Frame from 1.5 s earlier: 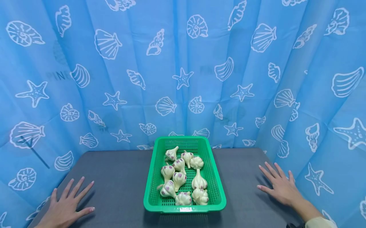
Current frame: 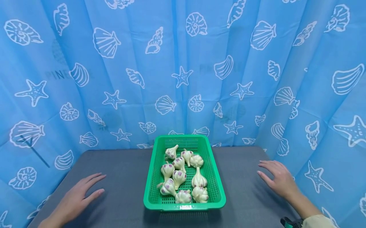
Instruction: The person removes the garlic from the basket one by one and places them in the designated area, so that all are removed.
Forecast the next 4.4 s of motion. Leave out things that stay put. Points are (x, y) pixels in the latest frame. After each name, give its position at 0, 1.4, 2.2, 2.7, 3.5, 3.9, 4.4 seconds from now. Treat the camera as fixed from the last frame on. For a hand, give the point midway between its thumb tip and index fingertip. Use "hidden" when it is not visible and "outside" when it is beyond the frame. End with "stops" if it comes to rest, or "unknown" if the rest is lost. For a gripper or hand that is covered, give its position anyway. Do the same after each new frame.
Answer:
left hand: (109, 182) (126, 177) (150, 178) (151, 179) (155, 180) stops
right hand: (261, 169) (242, 156) (225, 147) (213, 144) (193, 146) (190, 147) (185, 152)

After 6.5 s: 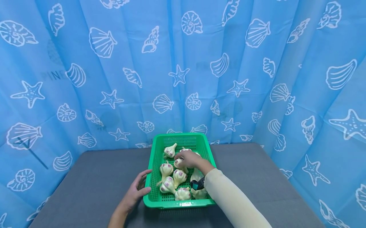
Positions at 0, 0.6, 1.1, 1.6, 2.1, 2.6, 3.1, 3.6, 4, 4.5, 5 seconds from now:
white garlic bulb with purple marks: (180, 163) (183, 162) (184, 161) (185, 164) (194, 162) (206, 159) (217, 153) (225, 155) stops
right hand: (180, 162) (182, 160) (183, 159) (186, 162) (195, 159) (208, 155) (221, 150) (229, 152) (231, 155) stops

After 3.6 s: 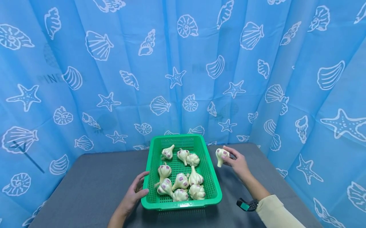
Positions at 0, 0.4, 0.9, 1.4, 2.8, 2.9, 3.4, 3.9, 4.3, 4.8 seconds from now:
right hand: (226, 152) (228, 155) (228, 155) (228, 154) (226, 152) (226, 152) (225, 151) (230, 150) (233, 145) (232, 132)

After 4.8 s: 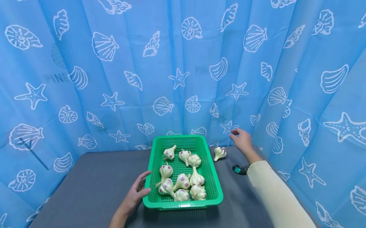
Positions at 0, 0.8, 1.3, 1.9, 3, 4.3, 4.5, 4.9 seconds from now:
white lobed garlic bulb: (194, 161) (194, 161) (194, 161) (194, 161) (194, 161) (190, 164) (189, 165) (187, 166)
right hand: (234, 133) (225, 122) (218, 124) (208, 130) (193, 140) (186, 159) (186, 161) (186, 165)

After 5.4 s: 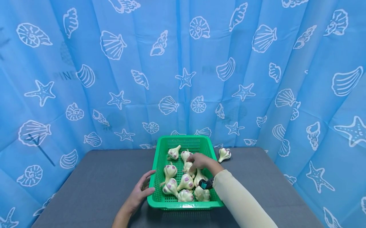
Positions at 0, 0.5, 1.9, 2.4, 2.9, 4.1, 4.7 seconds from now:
white lobed garlic bulb: (190, 168) (190, 168) (190, 155) (192, 150) (197, 144) (218, 144) (225, 146)
right hand: (192, 167) (191, 168) (192, 155) (194, 149) (199, 144) (222, 142) (230, 145)

